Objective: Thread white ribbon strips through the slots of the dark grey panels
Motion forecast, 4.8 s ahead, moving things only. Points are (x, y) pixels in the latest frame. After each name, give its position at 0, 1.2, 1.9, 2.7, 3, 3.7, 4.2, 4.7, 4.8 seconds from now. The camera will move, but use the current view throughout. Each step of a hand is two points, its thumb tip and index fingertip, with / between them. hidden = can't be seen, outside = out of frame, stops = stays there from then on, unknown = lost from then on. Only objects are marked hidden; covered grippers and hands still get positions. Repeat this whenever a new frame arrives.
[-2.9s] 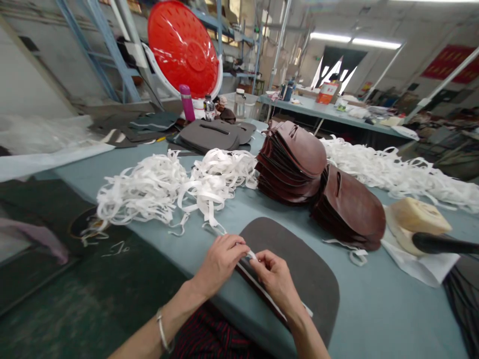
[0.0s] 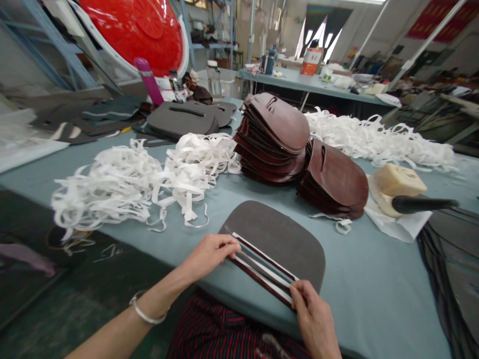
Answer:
left hand: (238, 246)/(237, 257) (227, 241)/(228, 245) (227, 242)/(228, 243) (232, 270)/(245, 254) (240, 275)/(246, 254) (246, 259)/(251, 243) (240, 251)/(241, 236) (239, 252)/(240, 236) (235, 250)/(240, 233)
right hand: (293, 288)/(293, 298) (294, 292)/(294, 301) (295, 291)/(295, 301) (306, 296)/(302, 303) (304, 295)/(301, 301) (287, 273)/(280, 276) (287, 269)/(283, 273) (258, 247)/(253, 248) (250, 242)/(241, 239)

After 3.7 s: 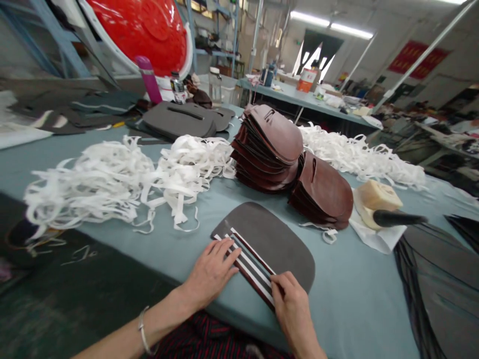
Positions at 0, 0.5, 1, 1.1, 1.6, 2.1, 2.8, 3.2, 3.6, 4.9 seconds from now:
left hand: (236, 265)/(241, 249) (230, 257)/(232, 242) (229, 257)/(231, 242) (225, 255)/(231, 239) (226, 255)/(233, 237) (226, 258)/(238, 244) (270, 320)/(279, 294) (234, 260)/(242, 238) (247, 273)/(260, 262) (247, 277)/(256, 256)
right hand: (275, 281)/(268, 284) (276, 277)/(271, 281) (248, 253)/(243, 254) (240, 248)/(232, 245) (266, 289)/(255, 275) (245, 264)/(241, 254) (280, 318)/(271, 301) (281, 319)/(271, 301) (277, 290)/(265, 273) (273, 293)/(263, 271)

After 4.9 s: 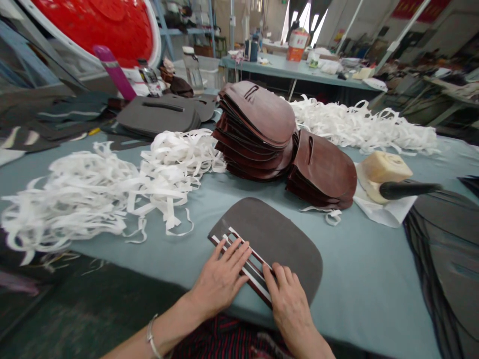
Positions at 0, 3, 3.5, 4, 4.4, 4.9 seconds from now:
larger dark grey slotted panel: (455, 304) outside outside (274, 307) (258, 333) outside
right hand: (277, 286)/(265, 265) outside unknown

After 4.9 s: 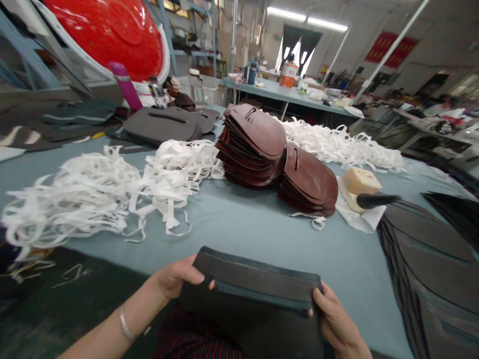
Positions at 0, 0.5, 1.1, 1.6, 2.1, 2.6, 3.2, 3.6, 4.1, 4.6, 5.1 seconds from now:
larger dark grey slotted panel: (253, 311) (249, 300) (249, 290) (246, 292) (239, 280) (246, 292) stops
white ribbon strip: hidden hidden hidden hidden (166, 224) (195, 243) (248, 269) (254, 270) stops
left hand: (198, 282)/(213, 279) (203, 281)/(216, 269) (222, 245)/(218, 235) (216, 242)/(214, 235) (171, 241)/(180, 227) (186, 236)/(191, 237) (220, 253)/(221, 261) (219, 255)/(220, 260) (215, 256)/(217, 260) (217, 255)/(219, 258) (229, 286)/(238, 263)
right hand: (313, 290)/(303, 288) (304, 291)/(297, 280) (300, 264)/(301, 253) (287, 260)/(295, 252) (254, 251)/(253, 241) (205, 253)/(205, 259) (281, 278)/(280, 287) (290, 283)/(289, 290) (289, 282)/(289, 291) (290, 280)/(289, 289) (294, 281)/(292, 290)

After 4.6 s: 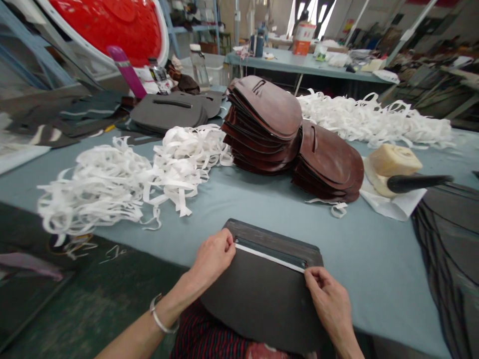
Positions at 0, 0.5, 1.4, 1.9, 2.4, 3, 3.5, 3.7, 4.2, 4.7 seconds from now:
larger dark grey slotted panel: (262, 286) (262, 286) (262, 286) (262, 286) (245, 265) (235, 260) stops
white ribbon strip: (269, 257) (270, 257) (268, 254) (258, 247) (250, 241) (239, 231) (242, 242) stops
left hand: (229, 244)/(232, 246) (243, 274)/(251, 251) (244, 270)/(254, 249) (245, 262)/(251, 240) (227, 222)/(227, 206) (222, 228)/(221, 222) (220, 230)/(232, 217) (221, 229)/(233, 218) (222, 231)/(235, 221) (224, 232)/(236, 222)
right hand: (307, 271)/(306, 279) (312, 272)/(310, 280) (311, 270)/(309, 278) (289, 272)/(276, 260) (267, 253)/(263, 247) (250, 231)/(248, 234) (238, 230)/(233, 223) (274, 263)/(264, 252) (242, 233)/(235, 227) (283, 273)/(274, 260)

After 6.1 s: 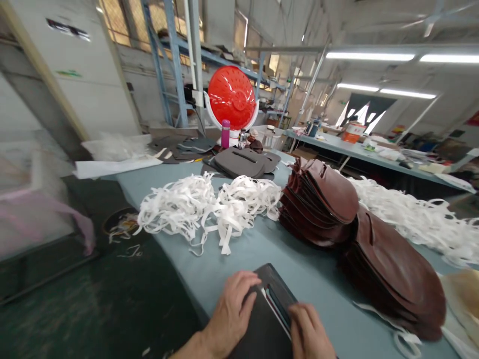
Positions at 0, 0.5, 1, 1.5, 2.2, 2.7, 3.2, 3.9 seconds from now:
white ribbon strip: hidden (224, 223) (322, 275) (303, 328) (299, 337) (296, 319) (295, 318) (299, 324)
left hand: (252, 295)/(260, 286) (231, 226)/(226, 211) (253, 227)/(252, 212) (284, 297)/(271, 308) (271, 299)/(267, 304) (268, 285)/(264, 289) (271, 287)/(262, 291) (276, 303)/(275, 294)
right hand: (298, 319)/(289, 312) (233, 220)/(225, 215) (327, 287)/(323, 294) outside outside outside outside outside

